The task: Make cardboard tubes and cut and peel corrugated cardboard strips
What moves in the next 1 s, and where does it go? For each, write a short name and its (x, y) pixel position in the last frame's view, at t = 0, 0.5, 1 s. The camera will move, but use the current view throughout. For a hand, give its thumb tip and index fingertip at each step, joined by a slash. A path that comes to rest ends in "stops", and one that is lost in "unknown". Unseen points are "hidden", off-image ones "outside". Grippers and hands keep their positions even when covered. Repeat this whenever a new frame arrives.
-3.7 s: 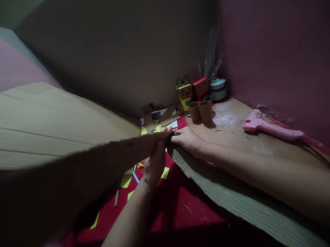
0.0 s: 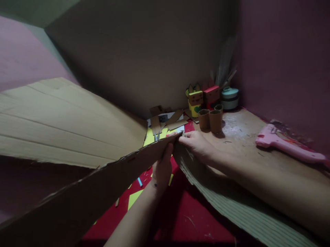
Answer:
long corrugated cardboard strip: (152, 152) (152, 149) (160, 160)
left hand: (172, 145)/(174, 138) (172, 146)/(171, 141) (178, 148)/(180, 137)

